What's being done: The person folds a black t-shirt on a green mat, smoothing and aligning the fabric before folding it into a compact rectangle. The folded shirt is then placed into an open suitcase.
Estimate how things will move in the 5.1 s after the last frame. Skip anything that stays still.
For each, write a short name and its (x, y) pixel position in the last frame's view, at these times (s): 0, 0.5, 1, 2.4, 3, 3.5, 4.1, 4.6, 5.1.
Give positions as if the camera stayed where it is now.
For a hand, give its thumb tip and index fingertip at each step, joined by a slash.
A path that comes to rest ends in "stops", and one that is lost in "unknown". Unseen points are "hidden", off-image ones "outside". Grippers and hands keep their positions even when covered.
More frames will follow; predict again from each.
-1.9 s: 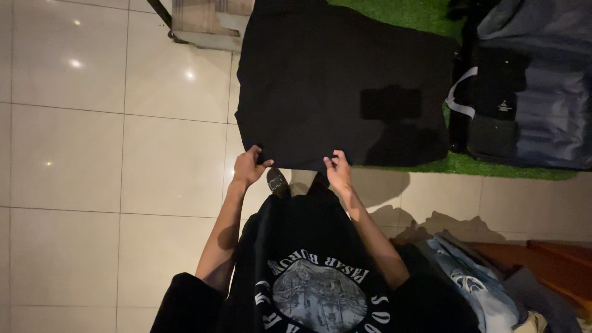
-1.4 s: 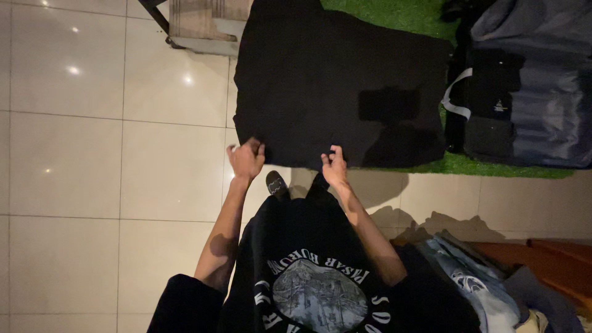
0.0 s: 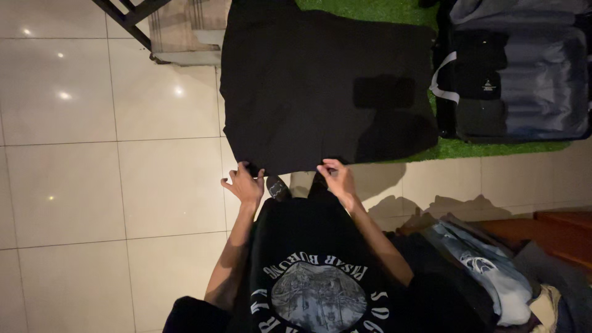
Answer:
black t-shirt: (322, 93) (326, 88) (331, 89) (321, 90) (316, 96) (312, 92) (318, 80) (313, 84) (310, 83)
left hand: (262, 171)/(250, 165) (263, 166)/(252, 156) (265, 164)/(254, 157) (257, 160)/(245, 158) (256, 162)/(247, 162) (255, 159)/(244, 158) (253, 52)/(234, 30) stops
right hand: (320, 167)/(326, 161) (331, 166)/(337, 158) (425, 143)/(443, 146) (441, 149)/(454, 149) (349, 150)/(356, 126) (378, 127)/(398, 108) (320, 67)/(332, 49) outside outside

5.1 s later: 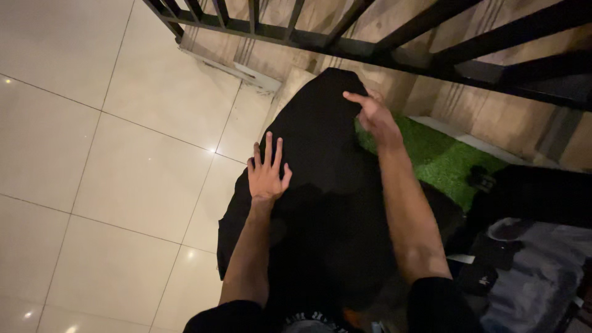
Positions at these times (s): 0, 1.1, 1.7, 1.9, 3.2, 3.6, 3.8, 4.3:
black t-shirt: (324, 213) (338, 238) (343, 232) (340, 232) (340, 230) (346, 239) (344, 242) (351, 251)
left hand: (285, 166)/(279, 139) (293, 179)/(302, 179) (292, 190)/(288, 186) (286, 178)/(282, 174) (280, 150)/(273, 155) (280, 162)/(275, 141) (285, 171)/(292, 148) (278, 159)/(282, 149)
right hand: (351, 94)/(356, 94) (328, 249)/(331, 229) (360, 185)/(360, 180) (372, 175)/(369, 172) (338, 174)/(347, 173) (415, 202)/(425, 188) (434, 222)/(442, 207) (465, 221)/(475, 216)

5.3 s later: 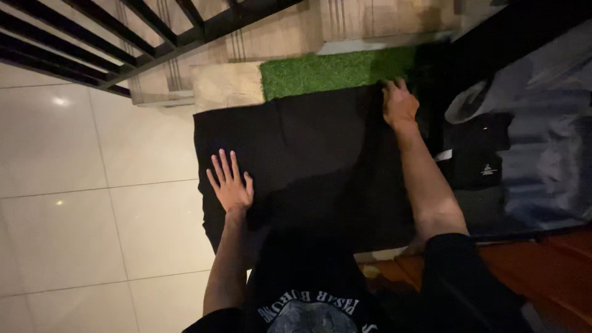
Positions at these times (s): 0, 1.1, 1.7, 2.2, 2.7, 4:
black t-shirt: (310, 174) (310, 167) (310, 171) (310, 171) (310, 171) (300, 159)
left hand: (245, 173)/(231, 151) (246, 168)/(231, 145) (248, 171)/(233, 147) (246, 172)/(227, 150) (245, 246)/(229, 239) (217, 233)/(207, 237)
right hand: (384, 91)/(386, 84) (405, 95)/(415, 92) (335, 148)/(352, 129) (333, 197)/(344, 177) (335, 206)/(349, 187) (403, 232)/(417, 230)

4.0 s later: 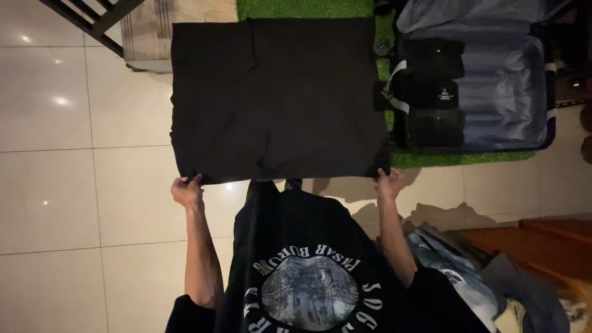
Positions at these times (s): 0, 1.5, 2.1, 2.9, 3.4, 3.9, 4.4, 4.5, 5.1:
black t-shirt: (279, 99) (272, 101) (277, 99) (273, 100) (273, 103) (268, 105) (269, 105) (272, 106) (287, 95)
left hand: (199, 174)/(189, 179) (200, 173)/(185, 163) (196, 170)/(190, 173) (189, 176)/(193, 182) (187, 184)/(178, 180) (191, 200)/(191, 181) (185, 179)/(184, 172) (183, 171)/(179, 162) (198, 130)/(195, 131)
right hand: (380, 168)/(393, 167) (343, 163)/(348, 156) (257, 181)/(263, 179) (362, 167)/(362, 171) (367, 170)/(384, 165) (360, 183)/(362, 170) (375, 165)/(374, 162) (381, 159)/(381, 157) (399, 107)/(402, 108)

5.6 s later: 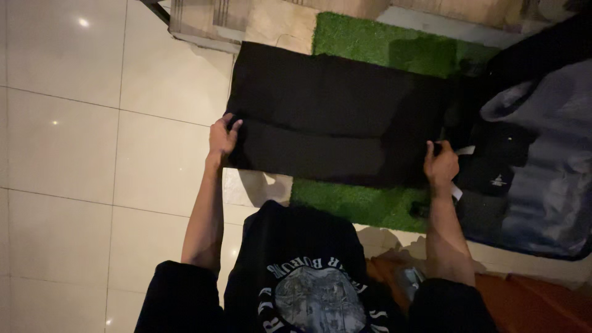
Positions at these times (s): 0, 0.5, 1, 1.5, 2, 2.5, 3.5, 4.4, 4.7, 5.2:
black t-shirt: (338, 118) (334, 129) (334, 129) (334, 124) (328, 140) (328, 161) (328, 161) (330, 165) (326, 176) (322, 173)
left hand: (240, 121)/(230, 114) (281, 166)/(267, 139) (276, 174)/(266, 146) (228, 171)/(219, 181) (218, 175)/(213, 171) (241, 177)/(213, 164) (224, 122)/(207, 92) (244, 102)/(250, 91) (231, 130)/(238, 112) (229, 150)/(230, 132)
right hand: (429, 142)/(438, 143) (378, 172)/(405, 157) (396, 180)/(429, 170) (412, 192)/(407, 200) (408, 207)/(404, 215) (390, 209)/(415, 207) (423, 147)/(441, 124) (438, 149)/(443, 145) (435, 179)/(439, 177) (425, 190)/(429, 182)

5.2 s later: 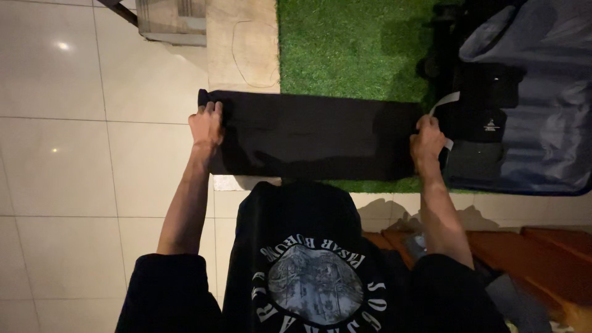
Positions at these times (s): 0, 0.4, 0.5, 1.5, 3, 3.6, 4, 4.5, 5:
left hand: (221, 127)/(219, 108) (224, 133)/(220, 110) (221, 133)/(221, 111) (278, 137)/(277, 120) (232, 110)/(219, 88) (206, 86)/(209, 92) (232, 99)/(214, 82) (291, 133)/(287, 111) (304, 127)/(293, 103)
right hand: (418, 135)/(419, 126) (415, 139)/(418, 131) (421, 136)/(422, 127) (287, 138)/(291, 120) (273, 150)/(273, 126) (272, 148)/(272, 124) (277, 148)/(277, 123) (329, 135)/(335, 113) (397, 115)/(425, 100)

